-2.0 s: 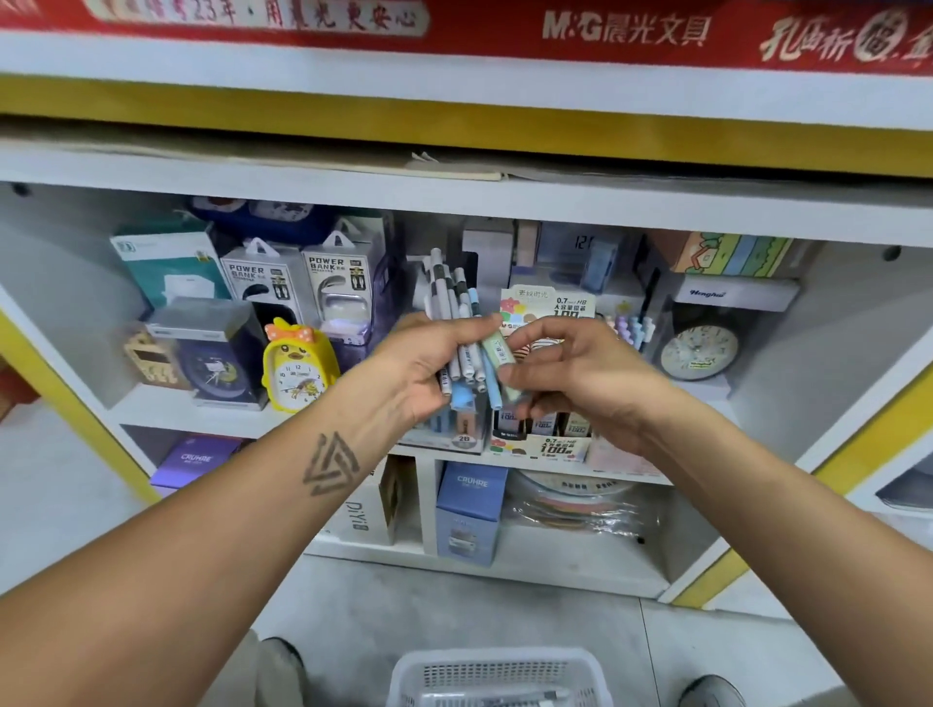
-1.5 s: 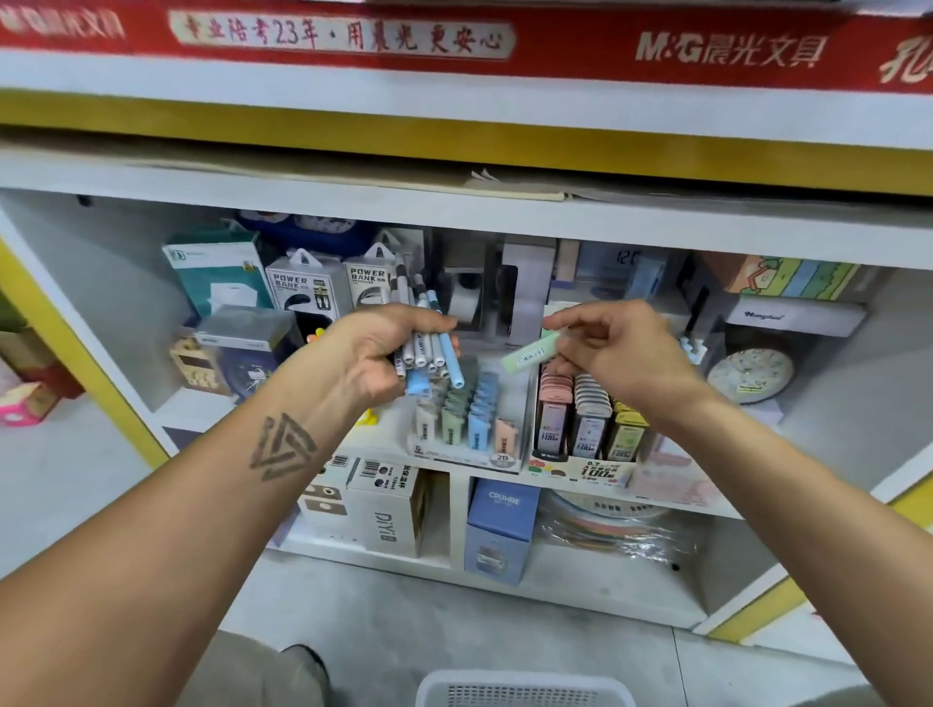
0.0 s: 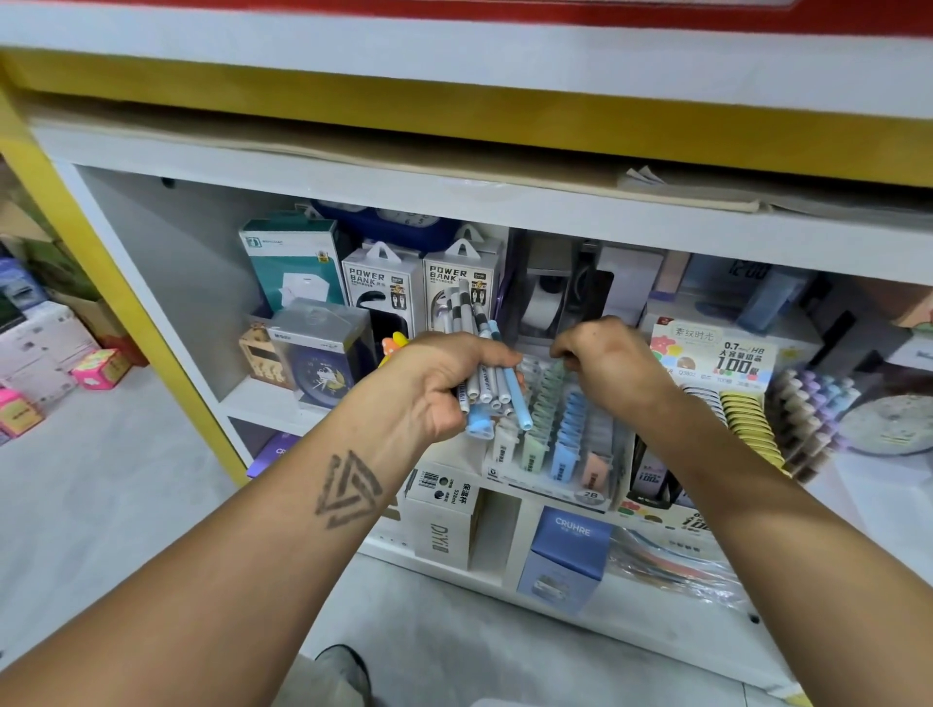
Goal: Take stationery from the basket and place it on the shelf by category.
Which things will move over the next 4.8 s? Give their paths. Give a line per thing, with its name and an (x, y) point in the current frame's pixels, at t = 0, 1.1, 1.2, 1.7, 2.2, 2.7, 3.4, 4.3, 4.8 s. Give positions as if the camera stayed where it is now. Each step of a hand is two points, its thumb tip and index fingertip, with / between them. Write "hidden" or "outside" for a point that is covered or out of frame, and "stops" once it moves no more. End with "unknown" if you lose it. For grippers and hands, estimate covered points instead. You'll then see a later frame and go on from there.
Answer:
bunch of grey pens and erasers: (478, 361) (477, 357) (483, 355) (618, 366) (745, 406) (760, 424) (824, 443) (776, 425) (807, 434)
light blue pen: (512, 382) (511, 382) (516, 382) (657, 396) (912, 437) (877, 459) hidden hidden hidden
grey pen: hidden hidden hidden hidden hidden hidden (848, 459) (873, 443) (843, 438)
blue eraser: (480, 423) (480, 423) (484, 421) (602, 452) (723, 486) (732, 505) (790, 534) (745, 509) (773, 522)
left hand: (518, 374)/(514, 369) (520, 370)/(518, 365) (526, 366)/(527, 362) (681, 393)/(674, 378) (811, 435)/(788, 422) (828, 458)/(795, 437) (894, 481)/(892, 464) (854, 456)/(826, 440) (876, 467)/(875, 452)
right hand: (582, 360)/(554, 343) (559, 358)/(539, 345) (538, 340)/(532, 344) (677, 352)/(678, 338) outside (896, 429)/(914, 437) (881, 390)/(872, 380) (904, 408)/(897, 395) (879, 417)/(862, 419)

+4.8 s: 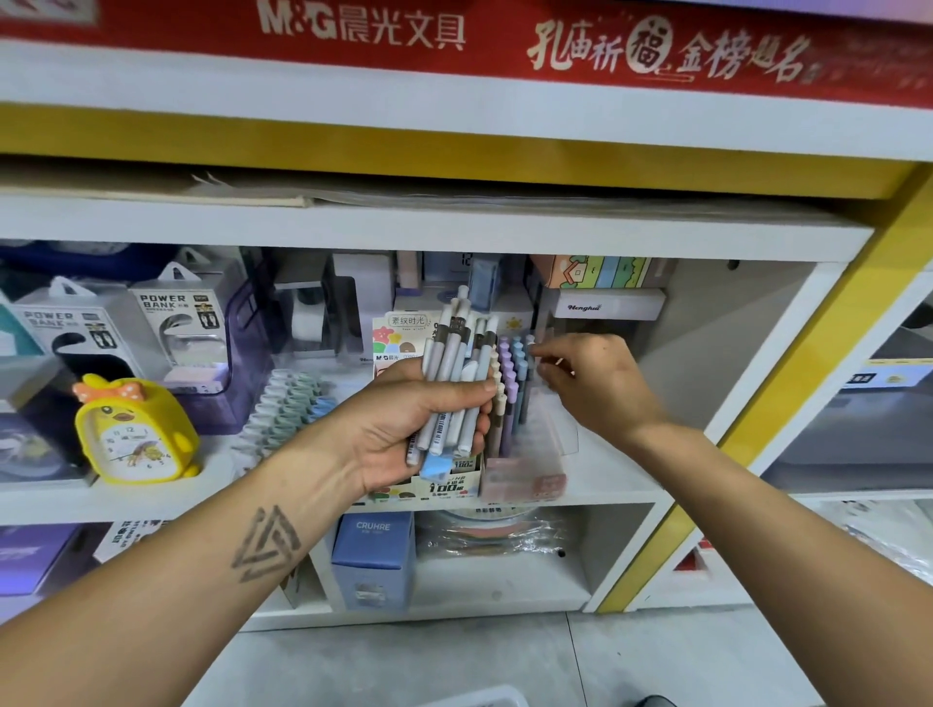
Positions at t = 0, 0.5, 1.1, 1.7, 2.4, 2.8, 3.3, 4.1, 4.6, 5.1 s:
bunch of grey pens and erasers: (453, 385) (457, 390) (445, 386) (449, 389) (451, 390) (450, 389) (447, 390) (457, 403) stops
grey pen: hidden (516, 379) (546, 374) (539, 381) hidden hidden hidden hidden hidden hidden
grey pen: hidden hidden hidden hidden (514, 375) (559, 370) (539, 382) hidden hidden hidden
grey pen: hidden hidden hidden hidden hidden hidden hidden (524, 364) (545, 376) (538, 386)
left hand: (496, 399)/(504, 387) (504, 398)/(509, 400) (487, 391)/(493, 389) (494, 398)/(500, 392) (499, 398)/(514, 401) (495, 395)/(501, 390) (487, 400)/(500, 389) (505, 421)/(522, 408) (497, 414)/(516, 404) (506, 423)/(528, 404)
right hand: (543, 359)/(536, 364) (551, 325)/(553, 316) (564, 340)/(566, 346) (558, 348)/(541, 341) (552, 322)/(547, 314) (580, 324)/(576, 314) (547, 353)/(548, 347) (578, 318)/(568, 313) (564, 340)/(560, 340) (557, 352)/(545, 340)

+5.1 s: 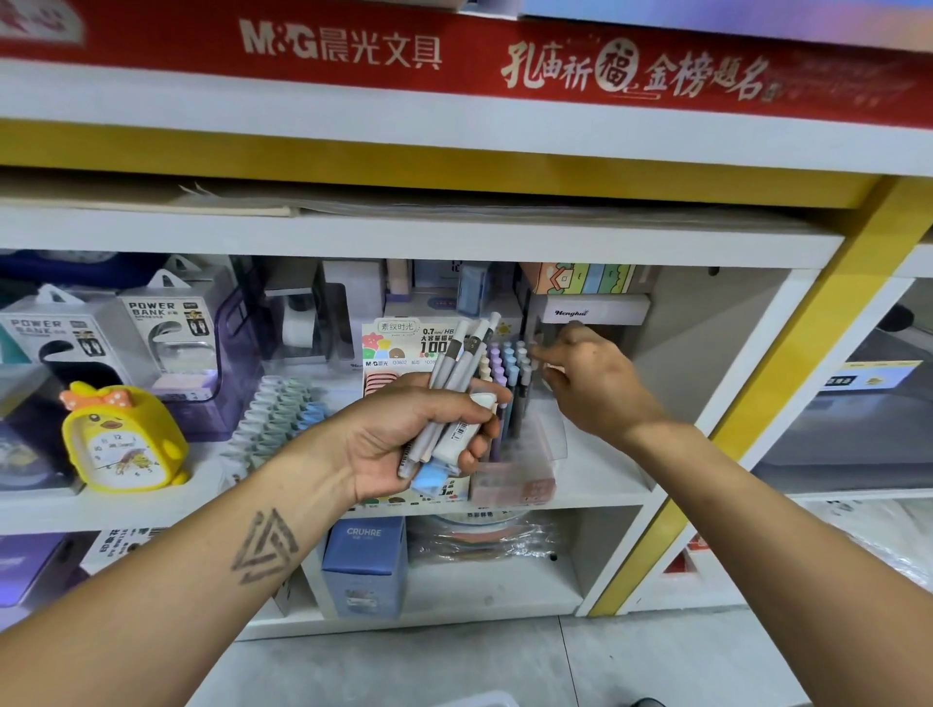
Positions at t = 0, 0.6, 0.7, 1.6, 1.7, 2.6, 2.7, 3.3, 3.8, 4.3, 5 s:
bunch of grey pens and erasers: (448, 408) (437, 413) (430, 413) (445, 411) (446, 412) (409, 401) (407, 402) (415, 404) (445, 418) (430, 408) (434, 414)
grey pen: hidden (523, 362) (549, 370) hidden hidden hidden hidden hidden hidden hidden hidden
pale pink pen: hidden (450, 400) (447, 396) (467, 397) (472, 390) (508, 414) (503, 420) (493, 441) hidden hidden hidden
grey pen: hidden hidden hidden hidden hidden hidden hidden (411, 401) (449, 409) (543, 382) (530, 399)
grey pen: hidden hidden hidden hidden hidden hidden hidden (396, 401) (431, 412) (412, 399) (416, 405)
white eraser: (461, 433) (454, 436) (450, 428) (472, 430) (472, 431) (433, 403) (431, 403) (440, 408) (481, 427) (457, 406) (460, 414)
blue eraser: (430, 475) (417, 479) (416, 472) (428, 480) (428, 480) (405, 454) (402, 453) (406, 456) (430, 469) (418, 445) (422, 451)
white eraser: hidden hidden hidden hidden hidden hidden hidden (400, 361) (446, 371) (421, 360) (427, 363)
left hand: (493, 427)/(515, 408) (474, 430)/(503, 416) (467, 427)/(501, 412) (488, 431)/(517, 406) (487, 431)/(514, 405) (442, 393)/(459, 397) (440, 396)/(458, 399) (451, 403)/(472, 400) (489, 421)/(514, 411) (464, 405)/(490, 401) (471, 411)/(493, 401)
right hand: (545, 357)/(533, 345) (566, 315)/(558, 309) (580, 317)/(575, 311) (506, 338)/(500, 341) (507, 338)/(500, 342) (519, 366)/(525, 360) (507, 380)/(512, 372) (488, 421)/(489, 423) (495, 344)/(489, 349) (558, 339)/(555, 341) (532, 373)/(535, 369)

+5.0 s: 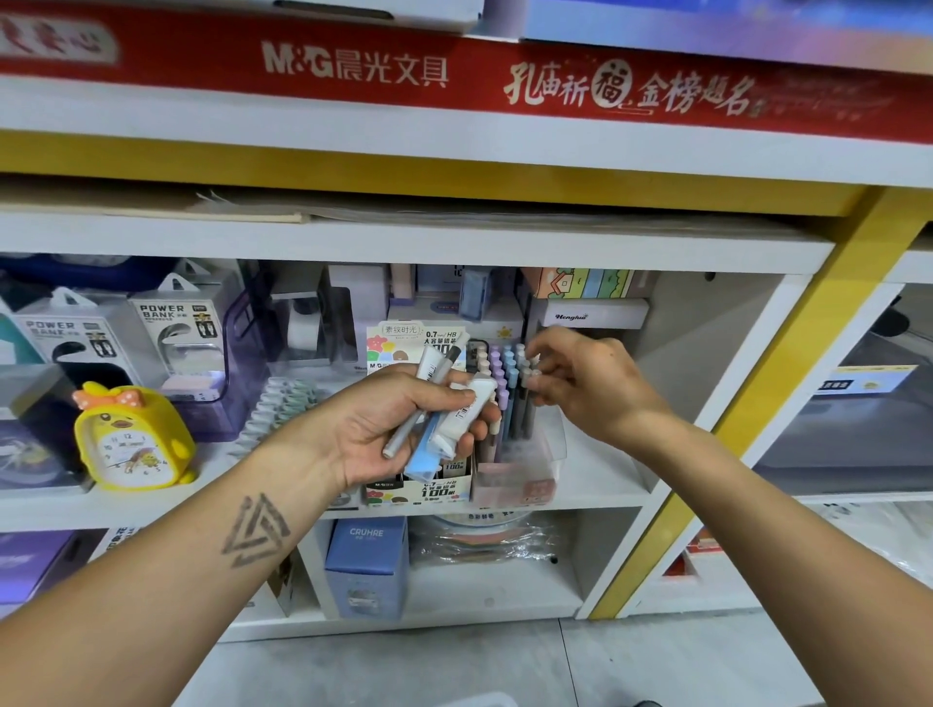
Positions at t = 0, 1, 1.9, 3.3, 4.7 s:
bunch of grey pens and erasers: (437, 414) (421, 408) (438, 406) (206, 389) (189, 391)
grey pen: (420, 405) (541, 390) hidden hidden hidden
white eraser: (462, 414) (444, 406) (468, 395) (310, 358) hidden
white eraser: hidden hidden (444, 412) (223, 388) (198, 381)
blue eraser: (426, 450) (405, 442) (418, 443) (202, 408) (186, 415)
white eraser: (430, 364) (406, 363) (416, 363) (184, 360) (120, 342)
left hand: (473, 411)/(495, 402) (454, 411)/(471, 400) (467, 412)/(489, 396) (199, 381)/(216, 361) (182, 387)/(210, 360)
right hand: (533, 375)/(535, 371) (550, 337)/(546, 334) (496, 348)/(495, 354) (330, 341)/(323, 327) (237, 335)/(228, 334)

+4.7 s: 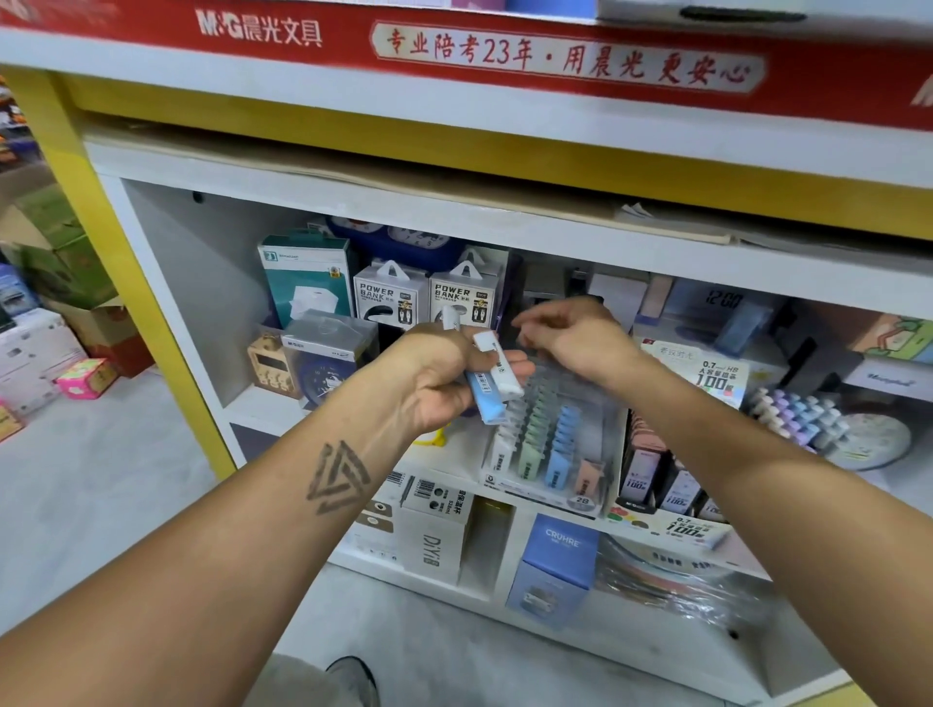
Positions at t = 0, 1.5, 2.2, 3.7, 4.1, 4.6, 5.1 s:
blue eraser: (485, 394) (537, 409) (550, 395) (571, 394) hidden hidden hidden
white eraser: (450, 319) (513, 329) (513, 316) (512, 373) (538, 368) (596, 372) hidden
left hand: (494, 369)/(506, 348) (546, 389)/(558, 365) (558, 359)/(575, 340) (521, 362)/(533, 367) (540, 360)/(535, 351) (556, 390)/(555, 375) (534, 471)/(569, 441)
right hand: (523, 328)/(511, 325) (610, 424)/(598, 421) (588, 408)/(570, 411) (587, 395)/(575, 394) (575, 351)/(564, 355) (633, 364)/(620, 356) (618, 427)/(606, 432)

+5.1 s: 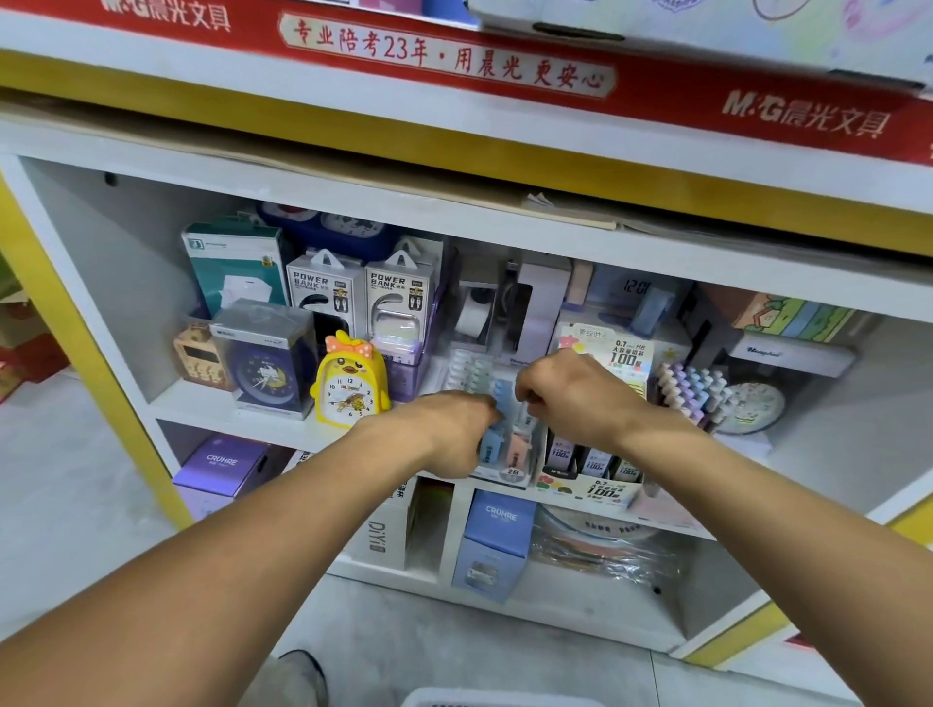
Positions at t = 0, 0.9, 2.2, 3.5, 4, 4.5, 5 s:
bunch of purple, grey and blue pens: hidden outside outside (604, 669) (770, 578) (745, 461) (734, 455)
light blue pen: hidden hidden hidden (613, 650) (761, 451) (708, 444) (698, 442)
left hand: (467, 445)/(500, 418) (496, 443)/(503, 433) outside (607, 675)/(610, 673) (675, 494)/(674, 494) (674, 447)/(684, 452) (679, 445)/(695, 452)
right hand: (542, 401)/(532, 407) (546, 427)/(529, 424) outside (627, 607)/(610, 615) (789, 404)/(801, 391) (729, 415)/(732, 413) (725, 418)/(716, 412)

